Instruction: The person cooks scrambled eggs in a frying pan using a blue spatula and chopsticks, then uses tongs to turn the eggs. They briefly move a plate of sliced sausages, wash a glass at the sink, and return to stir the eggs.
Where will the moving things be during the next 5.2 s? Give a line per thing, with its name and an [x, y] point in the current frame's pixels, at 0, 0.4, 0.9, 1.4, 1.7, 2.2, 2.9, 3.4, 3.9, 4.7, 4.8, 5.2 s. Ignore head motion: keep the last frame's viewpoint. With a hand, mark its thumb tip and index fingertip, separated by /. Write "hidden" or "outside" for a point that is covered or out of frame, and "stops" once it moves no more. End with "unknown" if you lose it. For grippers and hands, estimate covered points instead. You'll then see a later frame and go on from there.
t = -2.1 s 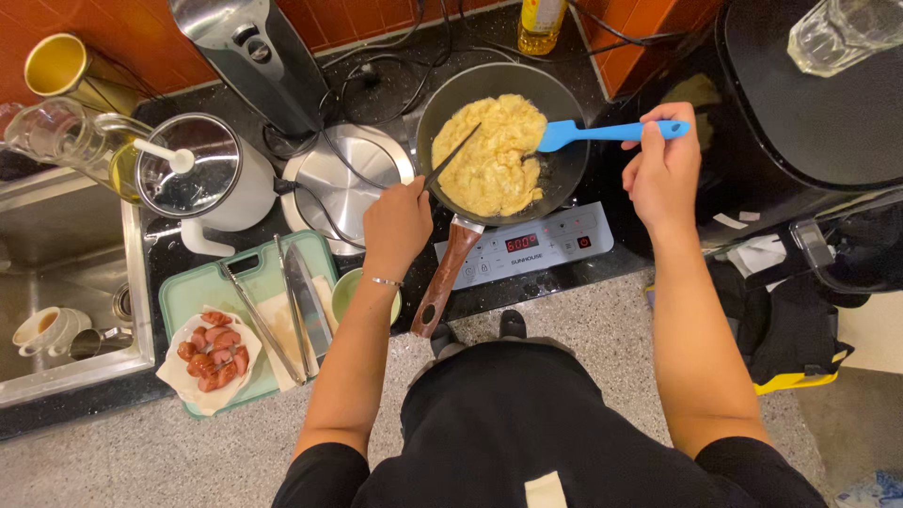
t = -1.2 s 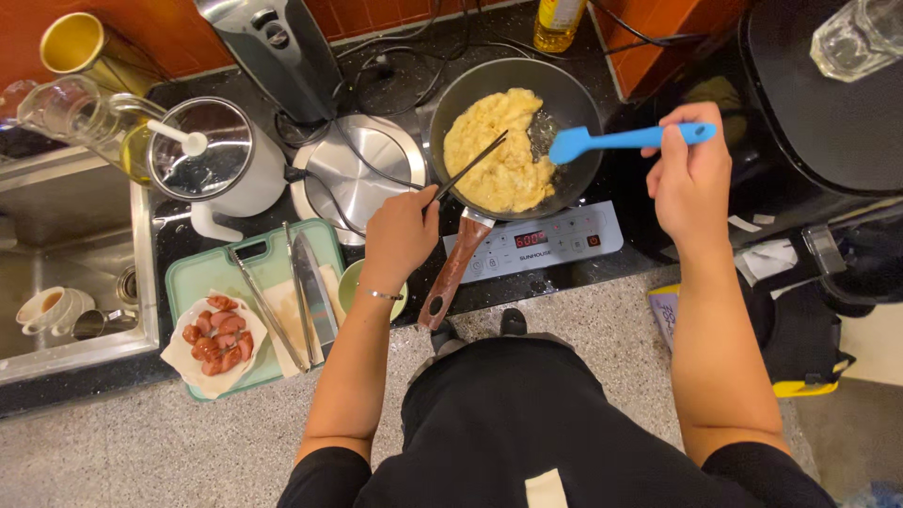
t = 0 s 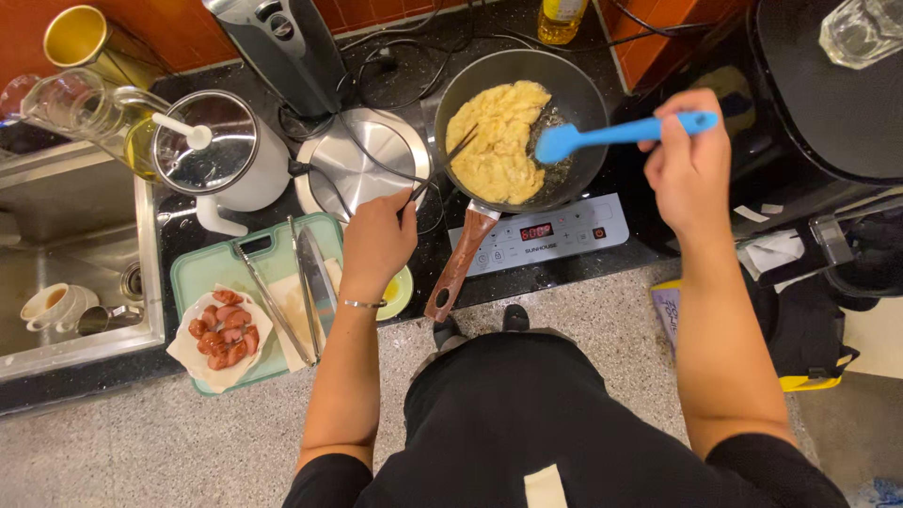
blue silicone spatula: [625, 133] [597, 161] [541, 129] [610, 121] [569, 98] [641, 136] [616, 134] [604, 117] [551, 186] [563, 121] [562, 119] [590, 128]
pair of black chopsticks: [440, 168] [454, 176] [432, 160] [452, 154] [466, 161] [473, 150] [476, 147] [447, 148] [446, 162] [448, 162] [450, 163] [444, 155]
yellow scrambled egg omelette: [495, 143] [486, 140] [482, 135] [484, 146] [489, 148] [501, 143] [495, 145] [505, 138] [502, 131] [520, 112] stops
left hand: [413, 205]/[413, 192] [423, 210]/[422, 197] [408, 199]/[407, 186] [436, 180]/[432, 172] [444, 188]/[442, 183] [442, 186]/[443, 174] [451, 180]/[448, 175] [422, 182]/[419, 184] [420, 191]/[420, 183] [419, 196]/[418, 186] [423, 193]/[421, 181] [422, 183]/[420, 176]
right hand: [670, 117]/[664, 115] [648, 144]/[640, 145] [585, 106]/[580, 110] [659, 106]/[651, 105] [596, 92]/[599, 88] [679, 132]/[676, 129] [674, 128]/[666, 130] [651, 100]/[645, 102] [582, 186]/[579, 181] [585, 114]/[583, 112] [585, 110]/[582, 110] [605, 132]/[605, 125]

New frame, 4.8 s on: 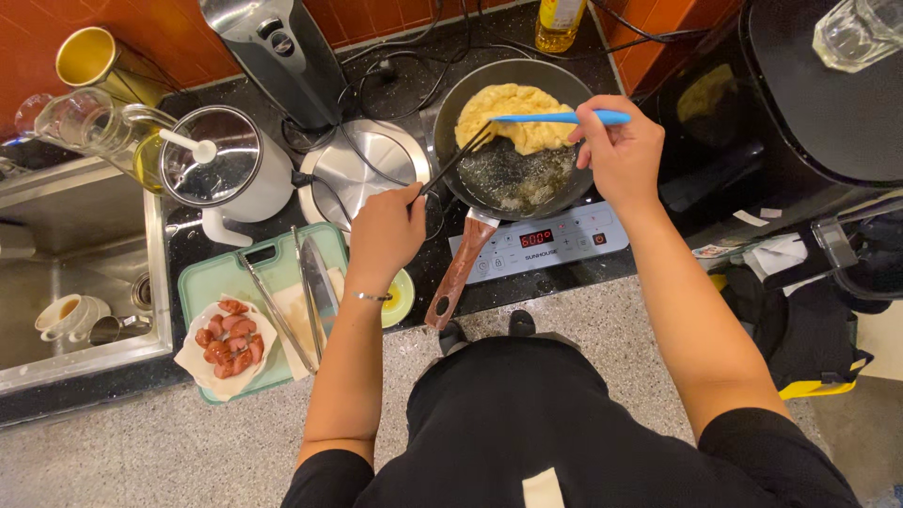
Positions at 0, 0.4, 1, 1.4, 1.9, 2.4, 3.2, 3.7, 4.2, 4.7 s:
blue silicone spatula: [560, 119] [589, 127] [549, 192] [539, 195] [545, 171] [586, 142] [515, 158] [568, 204] [545, 173] [551, 140]
pair of black chopsticks: [449, 167] [443, 159] [439, 154] [470, 158] [455, 144] [437, 145] [414, 143] [463, 145] [463, 150] [449, 174]
yellow scrambled egg omelette: [515, 114] [512, 117] [512, 124] [515, 123] [517, 127] [514, 127] [513, 129] [508, 135] [514, 121] [509, 127]
left hand: [422, 197]/[421, 186] [422, 187]/[420, 180] [412, 187]/[410, 186] [440, 184]/[441, 172] [423, 176]/[426, 171] [408, 174]/[407, 164] [384, 172]/[384, 157] [436, 170]/[437, 153] [431, 173]/[437, 157] [412, 197]/[415, 183]
right hand: [582, 109]/[581, 110] [603, 131]/[604, 124] [557, 211]/[567, 197] [538, 223]/[551, 208] [541, 197]/[555, 184] [592, 151]/[599, 143] [528, 186]/[532, 170] [576, 223]/[585, 210] [545, 204]/[559, 187] [553, 149]/[564, 139]

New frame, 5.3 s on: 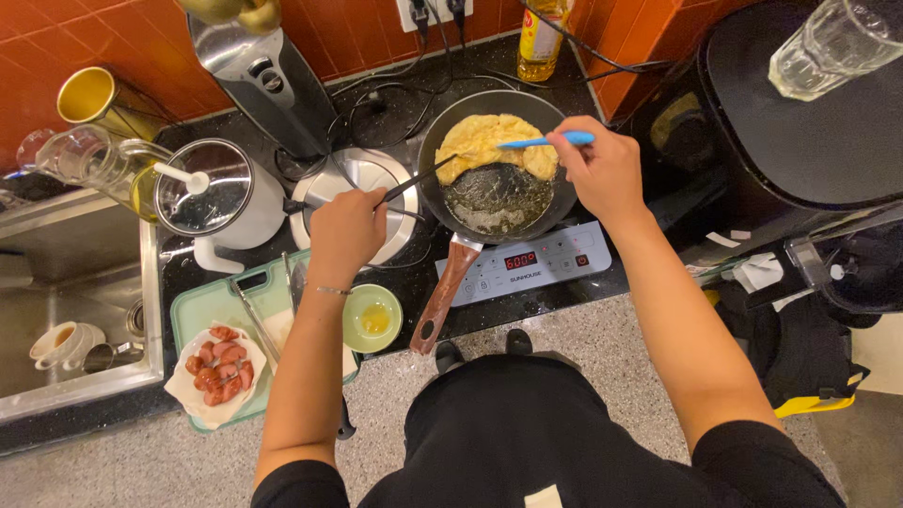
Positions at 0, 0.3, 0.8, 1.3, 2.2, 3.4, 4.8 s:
blue silicone spatula: [545, 141] [559, 169] [567, 206] [590, 177] [614, 175] [528, 132] [526, 187]
pair of black chopsticks: [411, 182] [406, 179] [416, 194] [411, 189] [437, 173] [430, 153] [425, 161]
left hand: [383, 206]/[384, 195] [381, 205]/[380, 195] [388, 216]/[390, 201] [387, 214]/[386, 198] [398, 207]/[404, 188] [407, 173]/[407, 160] [390, 182]/[400, 170]
right hand: [552, 137]/[558, 137] [565, 181]/[575, 168] [570, 226]/[582, 211] [594, 189]/[608, 180] [644, 188]/[643, 179] [529, 142]/[539, 134] [526, 206]/[539, 194]

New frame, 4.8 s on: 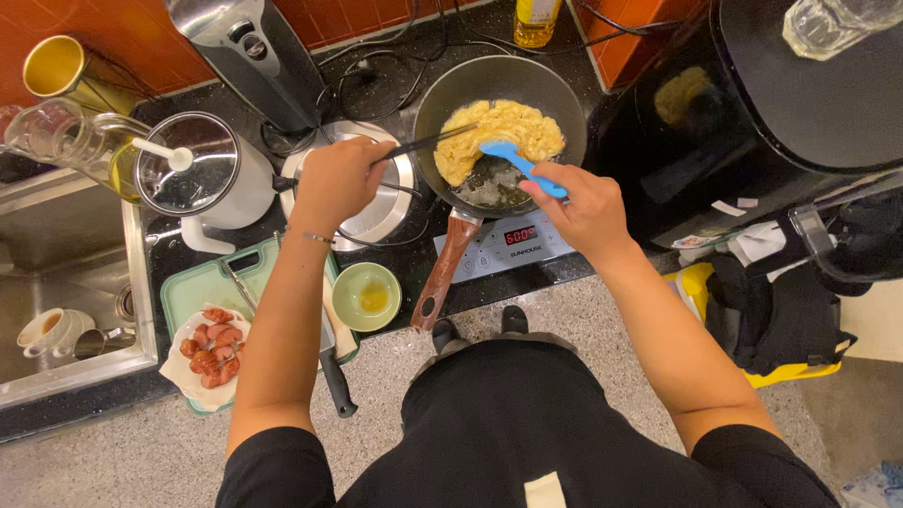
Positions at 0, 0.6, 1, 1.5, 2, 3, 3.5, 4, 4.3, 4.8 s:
blue silicone spatula: [525, 167] [511, 123] [509, 107] [546, 153] [555, 151] [570, 100] [536, 89] [526, 111] [541, 140] [503, 192]
pair of black chopsticks: [419, 143] [411, 142] [420, 174] [406, 156] [401, 145] [399, 155] [416, 127] [417, 145] stops
yellow scrambled egg omelette: [497, 133] [483, 122] [477, 119] [487, 120] [493, 110] [492, 114] [494, 113] [488, 134] stops
left hand: [384, 166]/[393, 153] [379, 159]/[386, 149] [389, 187]/[400, 175] [372, 177]/[376, 164] [371, 169]/[371, 163] [372, 179]/[370, 173] [398, 151]/[395, 138] [392, 165]/[393, 157] stops
right hand: [525, 187]/[538, 173] [512, 127]/[521, 119] [511, 106]/[517, 101] [561, 165]/[566, 155] [558, 173]/[573, 162] [583, 93]/[587, 91] [542, 98]/[551, 89] [534, 116]/[542, 107] [550, 156]/[560, 141] [508, 222]/[518, 201]

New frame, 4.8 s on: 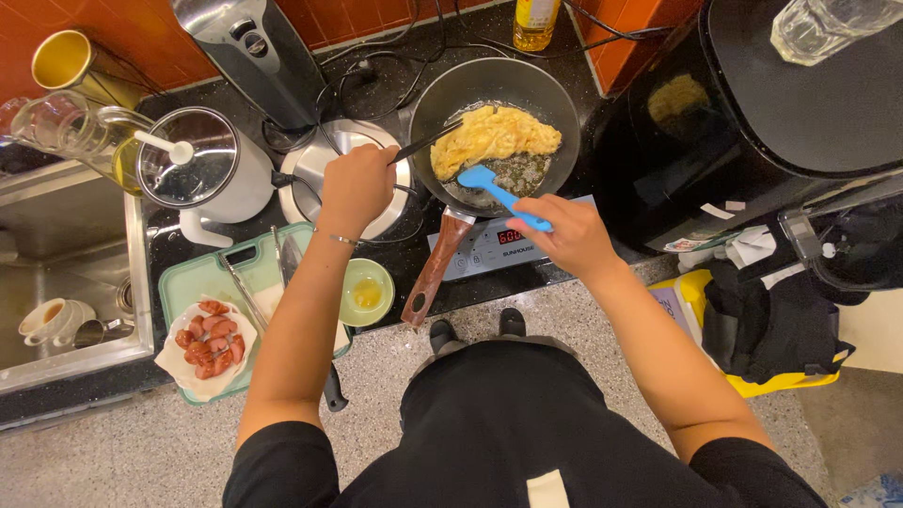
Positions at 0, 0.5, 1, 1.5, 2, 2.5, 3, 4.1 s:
blue silicone spatula: [505, 198] [565, 189] [567, 181] [579, 176] [574, 146] [544, 152] [558, 169] [514, 145]
pair of black chopsticks: [419, 144] [433, 126] [484, 136] [461, 131] [457, 135] [443, 161] [441, 151] [419, 156]
left hand: [391, 168]/[396, 154] [406, 157]/[409, 135] [448, 158]/[455, 148] [428, 153]/[431, 137] [420, 159]/[427, 141] [416, 186]/[411, 188] [403, 193]/[405, 173] [389, 173]/[396, 163]
right hand: [508, 227]/[520, 207] [566, 213]/[578, 199] [566, 205]/[581, 192] [583, 186]/[598, 178] [580, 146]/[593, 143] [542, 177]/[555, 164] [563, 201]/[578, 183] [514, 162]/[529, 149]

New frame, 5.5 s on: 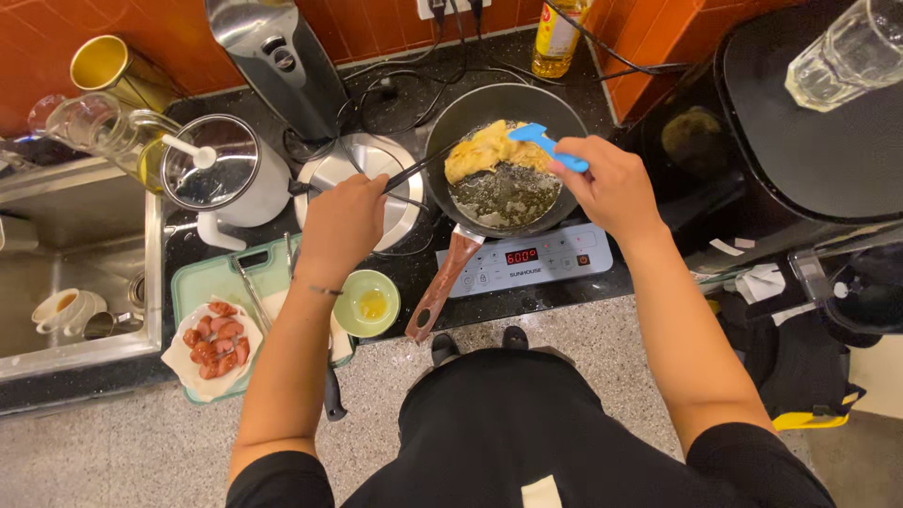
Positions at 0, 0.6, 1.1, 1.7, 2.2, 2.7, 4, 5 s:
blue silicone spatula: [549, 145] [544, 199] [561, 178] [579, 152] [588, 166] [591, 155] [572, 135] [617, 161]
pair of black chopsticks: [419, 165] [465, 157] [443, 151] [474, 156] [466, 159] [456, 162] [484, 170] [505, 146]
yellow scrambled egg omelette: [497, 148] [507, 151] [511, 161] [509, 151] [519, 150] [519, 148] [515, 156] [526, 148]
left hand: [383, 200]/[383, 184] [438, 179]/[440, 169] [410, 173]/[418, 160] [433, 185]/[438, 165] [431, 187]/[434, 170] [426, 196]/[424, 185] [456, 198]/[454, 196] [475, 175]/[477, 168]
right hand: [551, 165]/[563, 149] [542, 226]/[557, 210] [560, 198]/[575, 183] [576, 167]/[592, 156] [587, 191]/[603, 175] [608, 176]/[610, 162] [592, 136]/[596, 123] [623, 165]/[632, 157]

